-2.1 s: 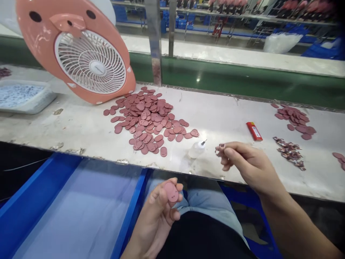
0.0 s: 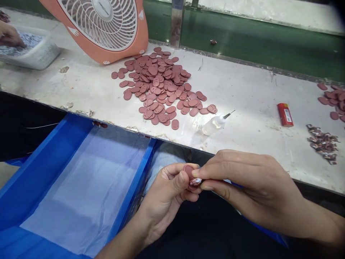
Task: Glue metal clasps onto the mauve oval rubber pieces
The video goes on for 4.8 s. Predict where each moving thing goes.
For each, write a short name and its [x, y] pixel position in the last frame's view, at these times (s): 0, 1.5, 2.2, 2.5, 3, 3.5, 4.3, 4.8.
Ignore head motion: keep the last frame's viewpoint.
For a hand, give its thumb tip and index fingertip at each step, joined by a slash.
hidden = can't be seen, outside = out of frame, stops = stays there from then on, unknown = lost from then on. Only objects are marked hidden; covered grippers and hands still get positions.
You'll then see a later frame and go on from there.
mauve oval rubber piece: [190, 176] [185, 170] [183, 158] [178, 144] [123, 142] [97, 129] hidden hidden
small metal clasp: [196, 182] [189, 170] [188, 163] [171, 156] [120, 150] hidden hidden hidden
left hand: [189, 169]/[196, 169] [180, 165]/[190, 165] [164, 152]/[189, 153] [174, 162]/[169, 160] [118, 144]/[121, 146] [105, 126]/[102, 127] [129, 130]/[119, 124] [174, 128]/[175, 127]
right hand: [206, 185]/[195, 180] [200, 180]/[189, 159] [196, 166]/[186, 160] [186, 160]/[180, 154] [179, 182]/[172, 184] [198, 164]/[191, 162] [214, 139]/[232, 123] [221, 141]/[232, 126]

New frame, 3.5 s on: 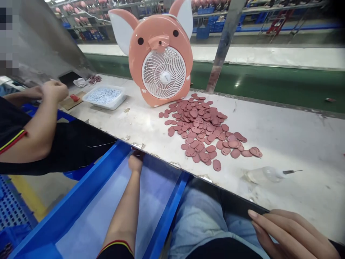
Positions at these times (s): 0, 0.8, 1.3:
left hand: [143, 151]/[140, 151] [175, 164]/[166, 157] [221, 169]/[222, 168]
right hand: [256, 220]/[251, 219] [271, 189]/[293, 174] [284, 196]/[296, 179]

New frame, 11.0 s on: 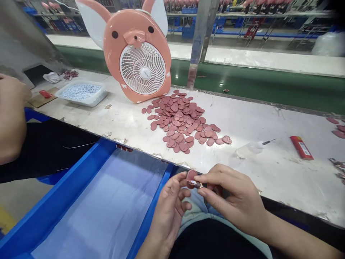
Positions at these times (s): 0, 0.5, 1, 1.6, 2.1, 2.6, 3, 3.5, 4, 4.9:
clear glue bottle with needle tip: [251, 150] [251, 150] [251, 150] [251, 150] [251, 150] [251, 161] [240, 194] [303, 207] [310, 237] [305, 228]
mauve oval rubber piece: [191, 178] [165, 174] [130, 155] hidden hidden hidden hidden hidden hidden hidden
small metal clasp: [197, 184] [159, 182] [126, 158] hidden hidden hidden hidden hidden hidden hidden
mauve oval rubber piece: hidden hidden hidden hidden hidden [173, 148] [220, 202] [208, 189] [216, 195] [214, 193]
left hand: [176, 180]/[184, 179] [165, 182]/[165, 185] [131, 154]/[130, 154] [132, 151]/[129, 151] [159, 146]/[157, 141] [184, 151]/[182, 150] [228, 220]/[226, 200] [207, 195]/[207, 182] [221, 206]/[215, 187] [219, 205]/[212, 186]
right hand: [202, 187]/[195, 181] [173, 189]/[165, 182] [209, 191]/[197, 188] [220, 185]/[212, 180] [243, 158]/[258, 151] [237, 163]/[236, 156] [227, 212]/[221, 193] [288, 213]/[279, 184] [318, 256]/[286, 206] [303, 234]/[278, 199]

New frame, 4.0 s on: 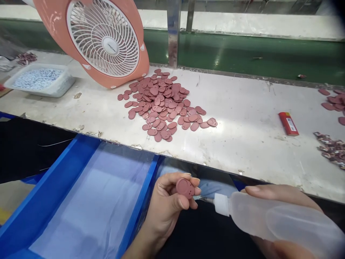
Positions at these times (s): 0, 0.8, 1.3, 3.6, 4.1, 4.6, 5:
clear glue bottle with needle tip: [280, 222] [273, 218] [272, 216] [225, 137] stops
mauve oval rubber piece: [185, 189] [183, 186] [182, 186] hidden hidden [185, 190] [194, 208]
small metal clasp: hidden hidden hidden [193, 65] [228, 84] [232, 117] [267, 122]
right hand: [285, 242]/[260, 191] [270, 228]/[250, 188] [270, 228]/[248, 187] [193, 63]/[194, 61] [224, 84]/[226, 84] [233, 112]/[232, 111] [267, 122]/[257, 121]

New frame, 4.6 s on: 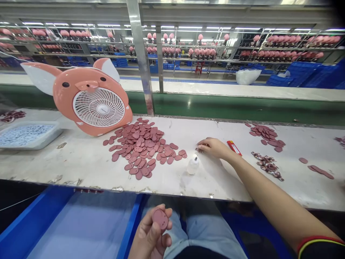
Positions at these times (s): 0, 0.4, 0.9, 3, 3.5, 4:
mauve oval rubber piece: [160, 219] [163, 231] [164, 236] [163, 248] [159, 238] [154, 235]
small metal clasp: [198, 149] [213, 152] [171, 225] outside [170, 257] [160, 246]
left hand: [159, 219]/[160, 207] [159, 235]/[166, 219] [159, 240]/[170, 238] outside/[165, 240] [165, 248]/[162, 233] [154, 249]/[159, 234]
right hand: [198, 146]/[198, 144] [210, 152]/[209, 152] [175, 232]/[165, 225] unknown

